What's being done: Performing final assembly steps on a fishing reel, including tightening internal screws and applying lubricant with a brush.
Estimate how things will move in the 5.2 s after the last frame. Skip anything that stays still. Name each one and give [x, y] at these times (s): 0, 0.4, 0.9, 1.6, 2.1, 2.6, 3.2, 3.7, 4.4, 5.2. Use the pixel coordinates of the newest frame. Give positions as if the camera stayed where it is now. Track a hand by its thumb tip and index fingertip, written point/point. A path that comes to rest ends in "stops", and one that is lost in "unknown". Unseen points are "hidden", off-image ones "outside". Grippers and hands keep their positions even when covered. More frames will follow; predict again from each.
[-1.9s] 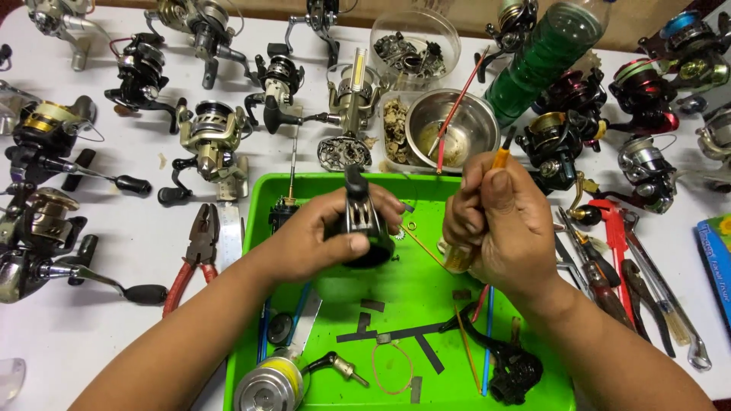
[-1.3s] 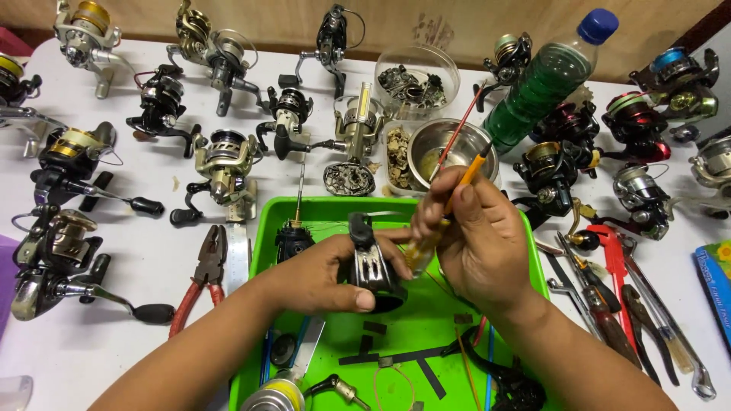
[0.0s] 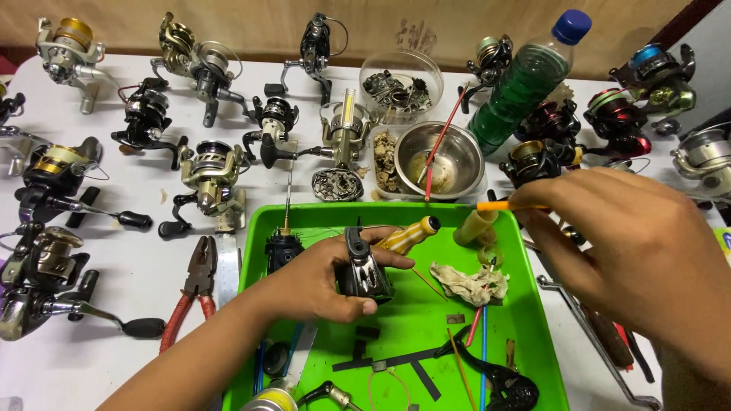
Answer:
black fishing reel rotor: [363, 272] [365, 274] [363, 273] [360, 271] [348, 254] [345, 244] [348, 232] [350, 235] [359, 248] [356, 248]
yellow screwdriver handle: [407, 237] [412, 240] [407, 240] [406, 238] [388, 208] [451, 198] [470, 321] [467, 331] [480, 344] [469, 319]
orange screwdriver shaft: [496, 205] [467, 221] [449, 222] [440, 228] [444, 163] [551, 144] [407, 275] [408, 280] [418, 295] [417, 285]
left hand: [366, 308]/[404, 263] [372, 312]/[409, 266] [371, 310]/[408, 265] [365, 305]/[402, 264] [356, 276]/[388, 235] [349, 247]/[371, 231] [372, 258]/[371, 232] [374, 261]/[368, 228] [387, 278]/[376, 242] [383, 274]/[374, 241]
right hand: [522, 214]/[518, 201] [487, 231]/[495, 215] [475, 225]/[466, 213] [453, 234]/[444, 221] [526, 157]/[524, 101] [478, 187]/[465, 180] [454, 324]/[439, 286] [453, 330]/[441, 294] [460, 342]/[448, 302] [456, 321]/[460, 296]

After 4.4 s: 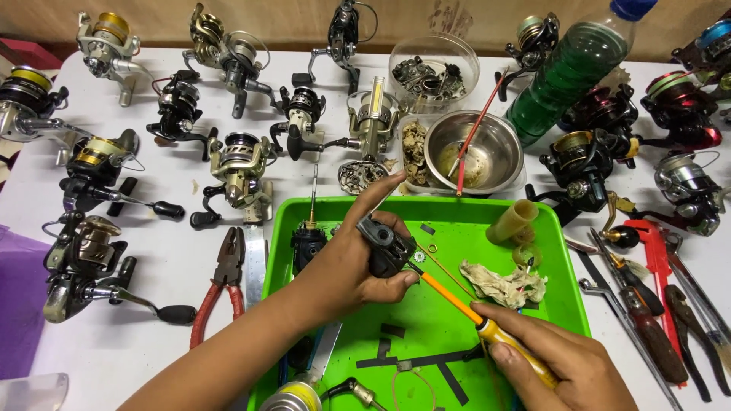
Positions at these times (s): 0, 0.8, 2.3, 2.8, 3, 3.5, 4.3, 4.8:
yellow screwdriver handle: [516, 352] [509, 327] [511, 324] [511, 324] [516, 322] [517, 323] [516, 323] [504, 314]
orange screwdriver shaft: [449, 296] [448, 286] [443, 282] [445, 282] [449, 280] [448, 279] [448, 277] [444, 273]
left hand: [417, 279]/[405, 239] [413, 273]/[404, 238] [412, 266]/[401, 233] [413, 265]/[401, 230] [410, 269]/[402, 230] [410, 266]/[397, 245] [407, 264]/[399, 236] [407, 260]/[391, 249]
right hand: [494, 348]/[481, 305] [491, 326]/[496, 300] [494, 326]/[480, 295] [494, 324]/[486, 301] [484, 322]/[492, 294] [486, 323]/[489, 295] [487, 323]/[490, 295] [489, 327]/[485, 277]

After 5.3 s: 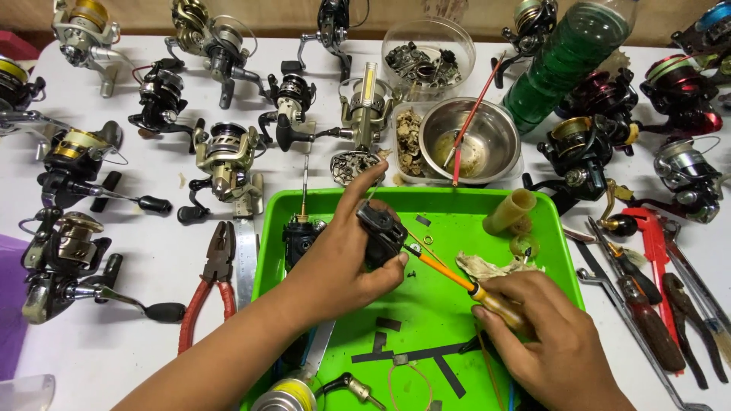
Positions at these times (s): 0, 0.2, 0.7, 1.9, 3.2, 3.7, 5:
black fishing reel rotor: [383, 233] [387, 237] [387, 234] [379, 231] [391, 254] [393, 255] [380, 233]
yellow screwdriver handle: [503, 311] [495, 301] [486, 301] hidden [504, 341] stops
left hand: [407, 261]/[395, 229] [410, 264]/[394, 237] [411, 262]/[395, 228] [403, 257]/[396, 230] [399, 293]/[423, 224] [398, 294]/[425, 228] [397, 266]/[402, 216]
right hand: [478, 315]/[485, 286] [480, 311]/[474, 270] [478, 311]/[472, 280] [484, 309]/[477, 285] [414, 278]/[400, 236] [414, 283]/[401, 240] [453, 240]/[453, 223]

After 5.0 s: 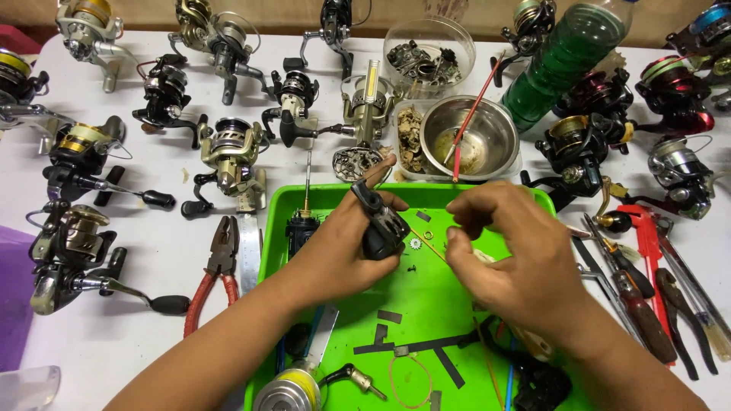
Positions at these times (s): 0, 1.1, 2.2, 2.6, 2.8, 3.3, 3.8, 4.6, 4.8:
black fishing reel rotor: [383, 226] [372, 211] [346, 192] [345, 191] [346, 192] [348, 191] [347, 191] [358, 197] [365, 197]
orange screwdriver shaft: hidden [467, 271] [441, 280] stops
snap-off cutter blade: [322, 333] [322, 333] [317, 347] [324, 356] [327, 357] [338, 344] [341, 343] [400, 252] [422, 218]
left hand: [399, 258]/[404, 209] [394, 219]/[393, 192] [347, 183]/[359, 166] [347, 184]/[360, 167] [347, 184]/[361, 166] [349, 184]/[361, 165] [349, 182]/[360, 161] [375, 213]/[372, 165] [392, 218]/[377, 194]
right hand: [454, 232]/[455, 215] [484, 294]/[497, 278] [335, 337]/[344, 334] [341, 333]/[349, 333] [348, 331]/[359, 332] [354, 331]/[361, 314] [368, 330]/[364, 319] [449, 269]/[437, 247] [449, 229]/[440, 215]

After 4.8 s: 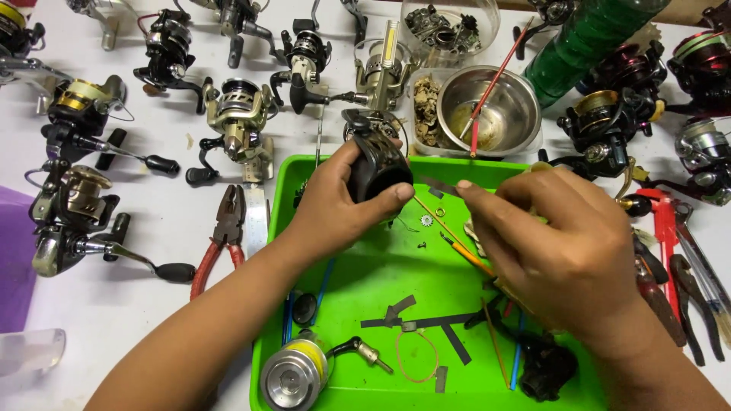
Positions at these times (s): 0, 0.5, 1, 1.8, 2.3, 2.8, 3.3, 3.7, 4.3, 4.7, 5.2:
black fishing reel rotor: [379, 167] [385, 177] [384, 177] [387, 181] [389, 183] [393, 183] [409, 192] [401, 191] stops
snap-off cutter blade: [443, 187] [428, 192] [431, 192] [433, 196] [433, 193] [434, 186] [442, 180] [443, 185] [437, 194] stops
left hand: [408, 189]/[391, 164] [414, 199]/[393, 176] [415, 198]/[391, 177] [420, 204]/[381, 186] [423, 203]/[384, 188] [422, 203]/[395, 188] [418, 208]/[421, 184] [418, 203]/[411, 180] [417, 199]/[403, 189] [422, 206]/[393, 195] [427, 211]/[395, 192]
right hand: [470, 201]/[461, 186] [462, 207]/[447, 190] [461, 207]/[450, 193] [451, 211]/[453, 208] [449, 210]/[452, 208] [449, 199]/[455, 205] [455, 190]/[464, 201] [459, 194]/[462, 195] [455, 203]/[459, 202] [455, 205]/[453, 200] [450, 208]/[462, 229]

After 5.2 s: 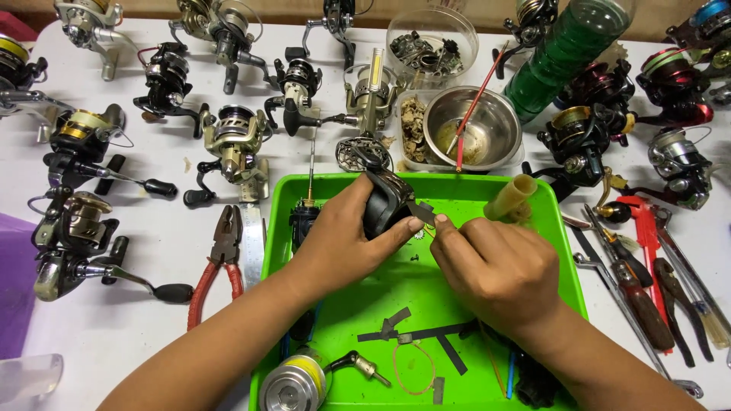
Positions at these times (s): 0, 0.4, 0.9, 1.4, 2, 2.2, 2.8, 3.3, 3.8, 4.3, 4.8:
black fishing reel rotor: [388, 204] [391, 206] [380, 194] [402, 231] [403, 230] [402, 230] [403, 228] [401, 228] [404, 235] [403, 231] [393, 211]
snap-off cutter blade: [424, 213] [426, 212] [424, 222] [458, 212] [454, 221] [453, 221] [454, 223] [452, 226] [449, 226] [449, 220] [458, 218]
left hand: [416, 224]/[386, 207] [419, 226]/[390, 212] [396, 213]/[389, 204] [410, 263]/[395, 234] [415, 259]/[385, 234] [416, 259]/[382, 234] [418, 256]/[385, 233] [415, 255]/[383, 228] [415, 267]/[396, 231] [414, 263]/[389, 231] [404, 238]/[378, 214]
right hand: [438, 221]/[450, 241] [437, 222]/[448, 230] [436, 228]/[443, 234] [477, 223]/[471, 213] [473, 232]/[463, 216] [473, 230]/[463, 218] [474, 232]/[464, 223] [465, 237]/[458, 227] [465, 228]/[457, 221] [466, 223]/[456, 215] [475, 230]/[470, 225]

